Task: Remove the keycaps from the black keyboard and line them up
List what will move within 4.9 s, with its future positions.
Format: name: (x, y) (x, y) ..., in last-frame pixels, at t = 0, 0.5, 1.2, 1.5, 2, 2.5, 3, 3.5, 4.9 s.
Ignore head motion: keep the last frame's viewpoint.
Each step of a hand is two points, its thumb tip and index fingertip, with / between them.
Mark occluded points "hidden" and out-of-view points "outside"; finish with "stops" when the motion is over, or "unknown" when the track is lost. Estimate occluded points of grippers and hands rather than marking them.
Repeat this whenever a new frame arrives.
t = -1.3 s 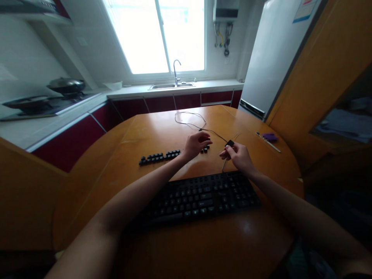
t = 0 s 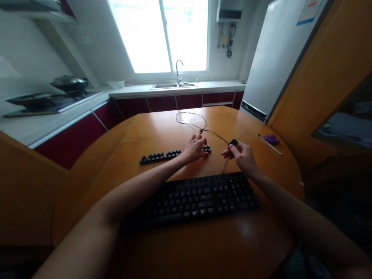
black-handled wire keycap puller: (234, 143) (232, 143) (226, 142) (226, 143) (225, 145) (226, 151) (227, 150) (230, 143) (248, 136)
left hand: (208, 154)/(206, 145) (192, 154)/(191, 148) (148, 158)/(148, 155) (145, 159)/(146, 154) (148, 162)/(149, 156) (138, 160)/(139, 157) (133, 158)/(135, 157) (134, 161)/(137, 158) (132, 164)/(134, 164)
right hand: (228, 143)/(227, 149) (227, 143)/(226, 150) (222, 143)/(220, 150) (221, 144)/(220, 151) (220, 148)/(218, 154) (221, 155)/(219, 158) (221, 154)/(219, 158) (227, 145)/(224, 149) (243, 138)/(239, 141)

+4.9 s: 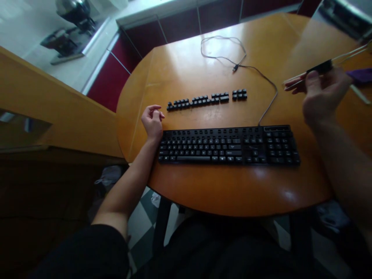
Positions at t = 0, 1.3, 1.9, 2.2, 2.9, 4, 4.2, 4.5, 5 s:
black-handled wire keycap puller: (320, 68) (298, 80) (298, 79) (293, 83) (296, 80) (278, 119) (271, 124) (270, 120) (272, 88)
left hand: (158, 109)/(159, 109) (209, 127)/(213, 122) (171, 123)/(172, 117) (209, 106)/(210, 107) (231, 100)/(228, 99) (260, 133)/(260, 133) (263, 137)/(260, 132) (266, 138)/(261, 133) (260, 112)/(261, 103)
right hand: (306, 74)/(296, 80) (288, 83)/(281, 91) (289, 83)/(281, 91) (284, 86)/(277, 94) (287, 83)/(280, 92) (277, 123)/(274, 128) (272, 129)/(268, 134) (269, 124)/(270, 129) (267, 96)/(265, 101)

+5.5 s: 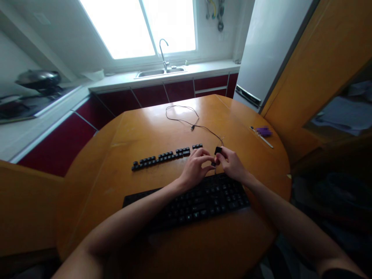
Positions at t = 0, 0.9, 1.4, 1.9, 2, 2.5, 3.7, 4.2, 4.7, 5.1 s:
black-handled wire keycap puller: (219, 150) (235, 140) (234, 167) (228, 168) (228, 167) (227, 149) (233, 144) (234, 144) (233, 144) (240, 165)
black keycap: (213, 164) (207, 147) stops
black keycap: hidden hidden hidden hidden hidden (221, 160) (209, 148) stops
left hand: (215, 166)/(215, 162) (209, 150)/(206, 146) (219, 171)/(222, 170) (217, 168)/(221, 170) (217, 168)/(221, 170) (222, 165)/(220, 160) (214, 153)/(214, 150) (211, 148)/(210, 146) (212, 149)/(209, 142) (220, 166)/(222, 164)
right hand: (216, 153)/(217, 159) (231, 142)/(228, 149) (233, 170)/(231, 174) (229, 172)/(230, 177) (229, 170)/(230, 176) (225, 153)/(224, 157) (230, 147)/(227, 153) (232, 146)/(229, 151) (230, 146)/(227, 151) (238, 167)/(236, 172)

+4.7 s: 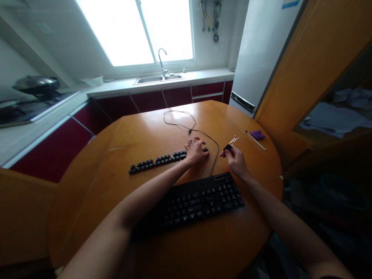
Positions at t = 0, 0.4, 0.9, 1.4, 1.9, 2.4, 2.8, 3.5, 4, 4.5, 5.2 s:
black-handled wire keycap puller: (228, 147) (235, 167) (230, 170) (240, 161) (229, 142) (225, 149) (234, 145) (234, 145) (243, 155) (242, 168) (232, 156)
black keycap: hidden hidden hidden (236, 171) (225, 153) (221, 159) (211, 148) stops
left hand: (209, 152)/(206, 145) (216, 168)/(217, 166) (221, 174)/(226, 175) (231, 167)/(235, 169) (226, 157)/(224, 154) (221, 162)/(225, 158) (213, 149)/(213, 147) (210, 150)/(209, 149) (205, 143)/(206, 142) (220, 164)/(222, 165) (230, 167)/(228, 162)
right hand: (225, 149)/(222, 154) (232, 169)/(231, 173) (230, 174)/(230, 179) (239, 163)/(238, 168) (228, 146)/(227, 150) (223, 152)/(222, 155) (232, 147)/(229, 153) (232, 147)/(229, 152) (239, 157)/(237, 160) (241, 171)/(240, 175) (231, 159)/(230, 162)

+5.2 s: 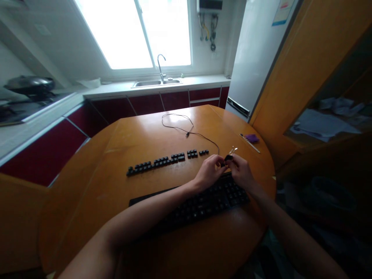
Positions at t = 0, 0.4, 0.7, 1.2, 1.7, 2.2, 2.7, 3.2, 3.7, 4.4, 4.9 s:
black-handled wire keycap puller: (228, 157) (221, 152) (223, 151) (232, 149) (231, 149) (231, 149) (231, 149) (228, 152) (225, 153) (193, 157) (195, 156)
black keycap: (224, 165) (217, 161) (219, 160) (212, 151) stops
left hand: (227, 168)/(225, 164) (218, 164)/(220, 156) (218, 163)/(221, 160) (214, 151)/(212, 150) (211, 152)/(209, 150) (208, 153)/(206, 151) (194, 150)/(195, 149) (122, 193)/(129, 188) (124, 205)/(133, 195) (117, 166)/(116, 161) (121, 170)/(122, 164)
right hand: (227, 160)/(226, 164) (219, 155)/(218, 158) (221, 154)/(219, 157) (229, 150)/(226, 156) (228, 150)/(225, 158) (228, 151)/(225, 158) (229, 151)/(225, 157) (226, 154)/(223, 159) (221, 155)/(218, 161) (192, 160)/(191, 162) (193, 159)/(192, 161)

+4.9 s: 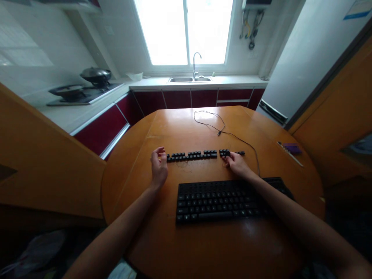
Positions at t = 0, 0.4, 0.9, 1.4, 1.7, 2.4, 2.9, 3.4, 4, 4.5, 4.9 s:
black-handled wire keycap puller: (227, 154) (227, 154) (204, 172) (203, 178) stops
black keycap: hidden hidden hidden hidden (181, 196) (183, 197) (179, 192) (167, 166) stops
left hand: (165, 153)/(165, 149) (173, 157)/(174, 153) (192, 178)/(193, 181) (186, 191)/(188, 191) (181, 205)/(183, 198) (184, 200)/(186, 201) (179, 190)/(180, 189) (169, 166)/(164, 166) (169, 167)/(163, 167) (169, 167)/(163, 166) (166, 164)/(164, 166)
right hand: (225, 157)/(223, 158) (226, 156)/(223, 158) (204, 176)/(204, 181) (203, 181)/(203, 187) stops

